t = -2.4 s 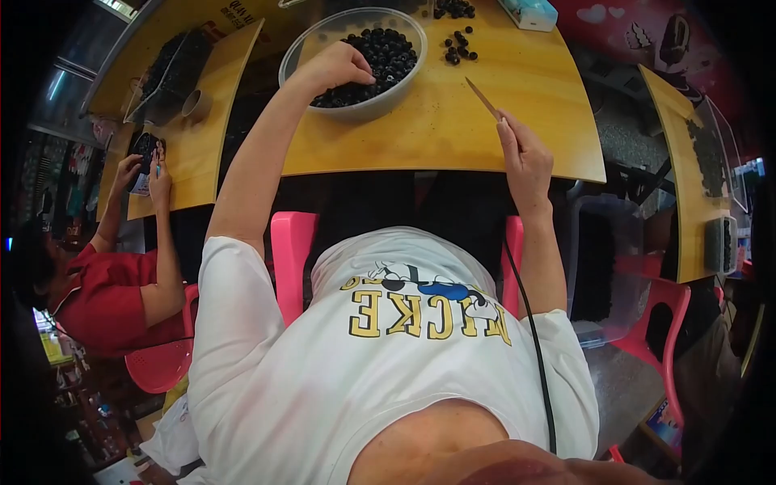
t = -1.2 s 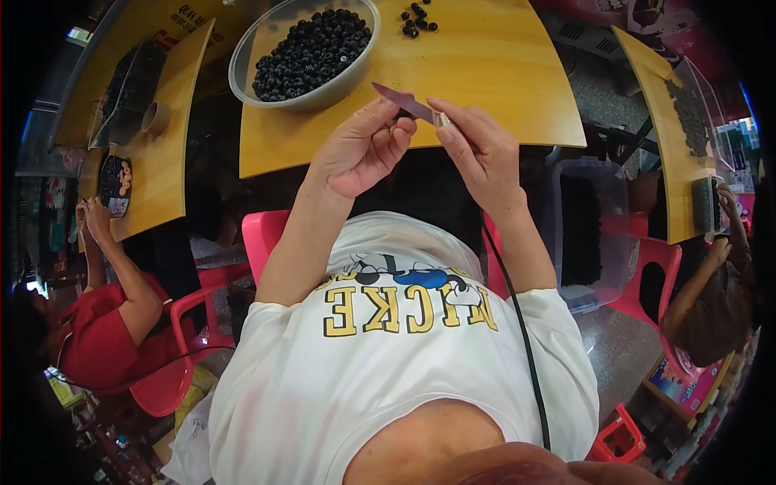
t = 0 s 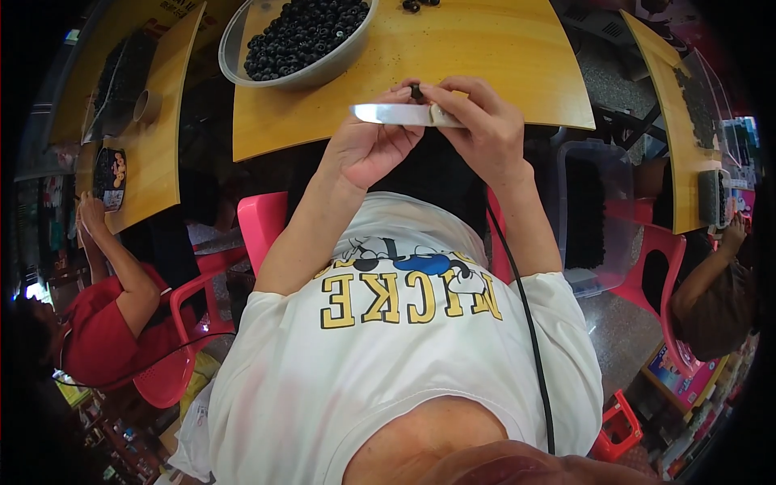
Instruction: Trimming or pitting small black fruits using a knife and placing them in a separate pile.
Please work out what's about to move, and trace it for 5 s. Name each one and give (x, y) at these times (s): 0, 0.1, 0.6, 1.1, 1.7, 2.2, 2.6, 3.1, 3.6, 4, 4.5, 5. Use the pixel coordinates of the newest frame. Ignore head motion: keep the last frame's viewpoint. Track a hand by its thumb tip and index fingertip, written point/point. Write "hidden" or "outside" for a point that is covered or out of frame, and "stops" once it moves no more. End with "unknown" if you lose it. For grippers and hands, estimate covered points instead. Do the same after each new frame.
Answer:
small paring knife: (410, 115) (407, 124) (403, 108) (401, 106) (446, 66) (464, 52) (451, 56) (497, 45) (403, 104) stops
small black fruit: (416, 91) (408, 85) (398, 88) (394, 89) (389, 95) (364, 94) hidden hidden hidden hidden hidden hidden
small black fruit: hidden hidden hidden hidden hidden hidden hidden (332, 15) (393, 76) (395, 85) (389, 87) (383, 85)
left hand: (401, 93)/(412, 85) (388, 90)/(402, 82) (367, 90)/(390, 82) (362, 91)/(391, 86) (370, 94)/(389, 84) (354, 84)/(370, 75) (318, 37)/(314, 37) (322, 19)/(331, 18) (370, 71)/(388, 67) (369, 81)/(387, 80) (366, 83)/(384, 81) (362, 85)/(377, 79)
right hand: (437, 114)/(430, 89) (434, 122)/(427, 94) (426, 123)/(427, 83) (425, 121)/(426, 84) (460, 84)/(467, 58) (479, 71)/(482, 57) (470, 73)/(474, 61) (507, 64)/(495, 55) (425, 124)/(430, 84) (428, 123)/(431, 85) stops

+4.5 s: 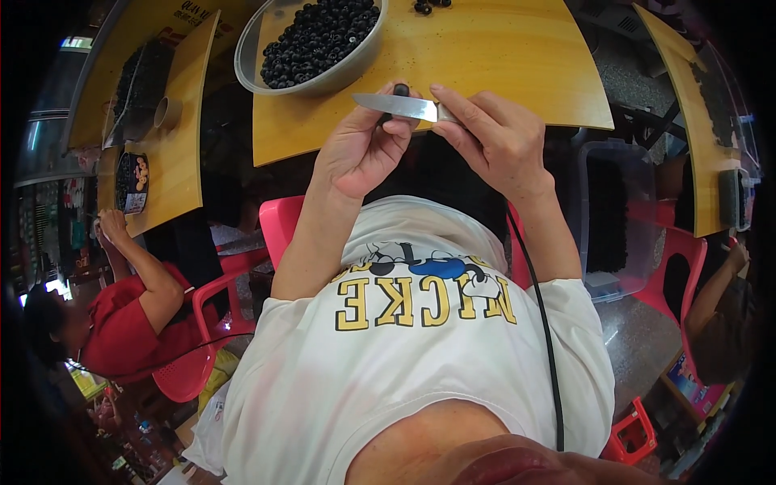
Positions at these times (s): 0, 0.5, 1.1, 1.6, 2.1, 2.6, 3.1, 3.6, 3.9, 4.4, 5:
small paring knife: (415, 108) (414, 104) (475, 43) (458, 57) (406, 123) (411, 115) (480, 50) (471, 49) (471, 60) (493, 42) outside
clear plastic bowl of black fruits: (312, 40) (312, 40) (312, 40) (312, 40) (312, 40) (312, 40) (312, 40) (312, 40) (312, 40) (312, 40) (281, 43)
small black fruit: (401, 91) (395, 90) (390, 90) (405, 97) (405, 98) (404, 101) (333, 95) hidden hidden hidden hidden
left hand: (378, 89)/(396, 86) (374, 91)/(389, 84) (368, 86)/(388, 73) (387, 98)/(398, 86) (383, 101)/(398, 89) (383, 104)/(398, 90) (314, 69)/(330, 64) (323, 33)/(309, 46) unknown
right hand: (442, 125)/(440, 90) (441, 122)/(436, 86) (492, 69)/(491, 50) (478, 81)/(479, 61) (434, 138)/(431, 101) (437, 129)/(433, 96) (498, 70)/(496, 56) (492, 69)/(492, 57) (491, 77)/(490, 63) (499, 62)/(496, 50) (352, 4)/(357, 10)

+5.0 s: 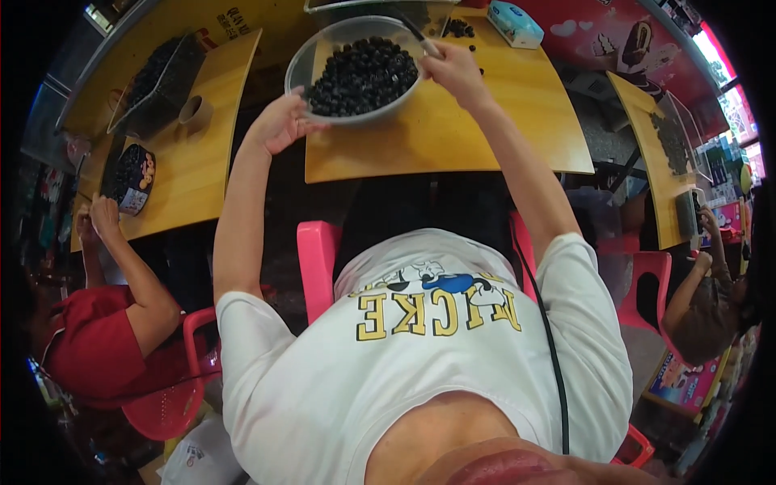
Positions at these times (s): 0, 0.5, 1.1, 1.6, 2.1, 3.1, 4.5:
small paring knife: (422, 39) (563, 96) (554, 123) (591, 164) (589, 165) (577, 143) (583, 95)
left hand: (303, 98)/(304, 89) (392, 162)/(394, 142) (420, 185)/(442, 158) (526, 109)/(543, 94) (536, 112)/(555, 98) (491, 89)/(501, 64) (445, 69)/(453, 63)
right hand: (423, 58)/(423, 63) (547, 108)/(534, 103) (548, 136)/(530, 126) (585, 168)/(571, 156) (581, 175)/(569, 163) (566, 153)/(557, 144) (576, 108)/(562, 96)

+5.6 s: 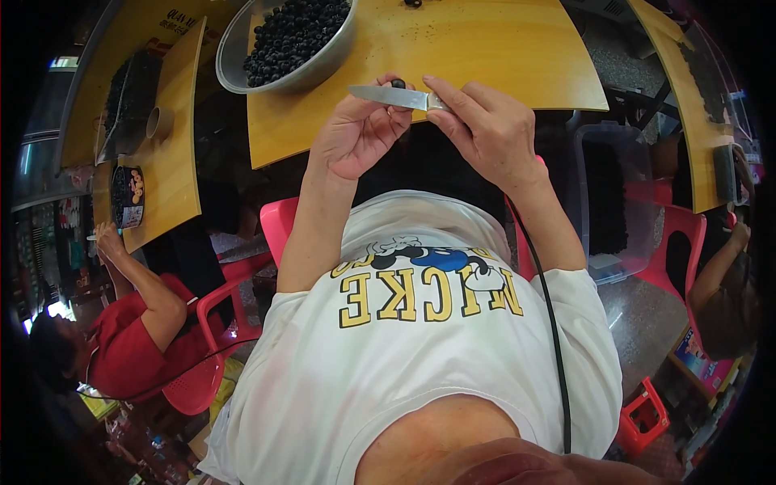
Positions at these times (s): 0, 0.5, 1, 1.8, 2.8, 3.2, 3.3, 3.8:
small paring knife: (409, 98) (451, 53) (433, 95) (415, 135) (457, 48) (453, 53) stops
small black fruit: (398, 84) (395, 83) (401, 85) (415, 85) (401, 99) (282, 16) hidden hidden
left hand: (374, 85)/(391, 79) (381, 86)/(394, 74) (389, 91)/(397, 81) (400, 90)/(412, 80) (383, 97)/(394, 83) outside (316, 3)/outside (323, 6)/(329, 1)
right hand: (435, 114)/(432, 81) (473, 71)/(475, 54) (445, 104)/(447, 71) (435, 118)/(438, 99) (479, 70)/(480, 54) (479, 72)/(480, 58) stops

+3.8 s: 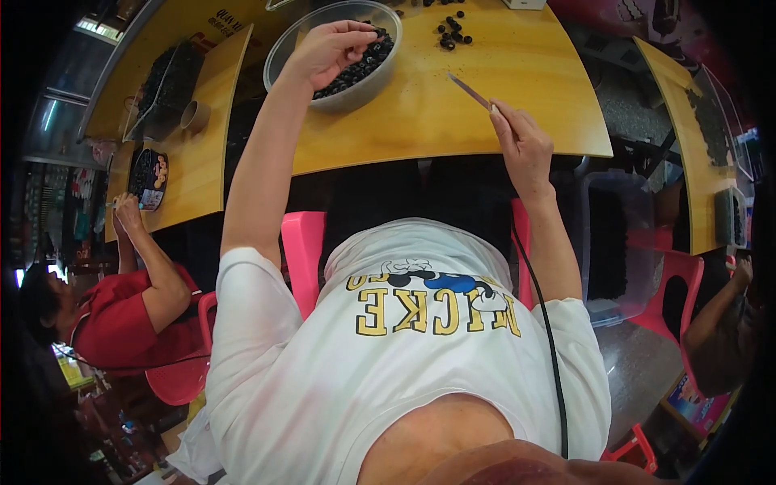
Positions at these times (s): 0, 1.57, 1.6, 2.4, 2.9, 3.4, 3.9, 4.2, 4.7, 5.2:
small paring knife: (478, 97) (433, 144) (433, 144) (500, 89) (492, 91) (492, 92) (456, 114) (426, 153) (432, 140) (475, 104)
small black fruit: (378, 35) (421, 130) (421, 130) (420, 141) hidden hidden hidden hidden hidden hidden
small black fruit: hidden hidden hidden hidden hidden hidden (420, 116) (423, 126) (423, 127) (413, 137)
left hand: (369, 37)/(374, 33) (400, 133)/(414, 125) (400, 133)/(414, 124) (407, 137)/(427, 129) (350, 59)/(347, 63) (361, 56)/(358, 60) (399, 107)/(417, 105) (406, 125)/(416, 119) (400, 126)/(414, 121) (397, 134)/(403, 128)
right hand: (496, 115)/(499, 105) (454, 160)/(456, 133) (454, 160)/(456, 133) (511, 107)/(510, 98) (508, 108)/(506, 100) (507, 110)/(506, 101) (481, 132)/(475, 115) (455, 162)/(456, 134) (454, 157)/(458, 128) (484, 125)/(488, 108)

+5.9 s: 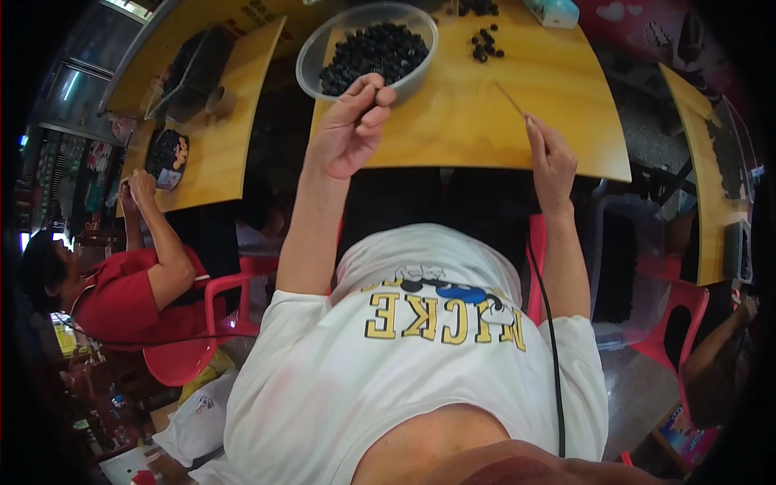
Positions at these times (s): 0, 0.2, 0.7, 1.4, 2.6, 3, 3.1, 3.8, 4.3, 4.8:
small paring knife: (518, 109) (513, 108) (524, 107) (514, 108) (469, 139) (469, 138) (470, 136) (485, 117) (520, 102) (512, 107)
left hand: (366, 88)/(377, 85) (358, 9)/(364, 14) (415, 28)/(420, 23) (385, 41)/(394, 40) (450, 118)/(462, 119) (448, 118)/(460, 119) (447, 118)/(459, 119) (444, 124)/(455, 118) (438, 120)/(456, 118) (432, 119)/(449, 117)
right hand: (532, 128)/(531, 119) (529, 130)/(528, 123) (539, 125)/(535, 115) (529, 126)/(527, 115) (488, 158)/(494, 132) (488, 157)/(494, 133) unknown

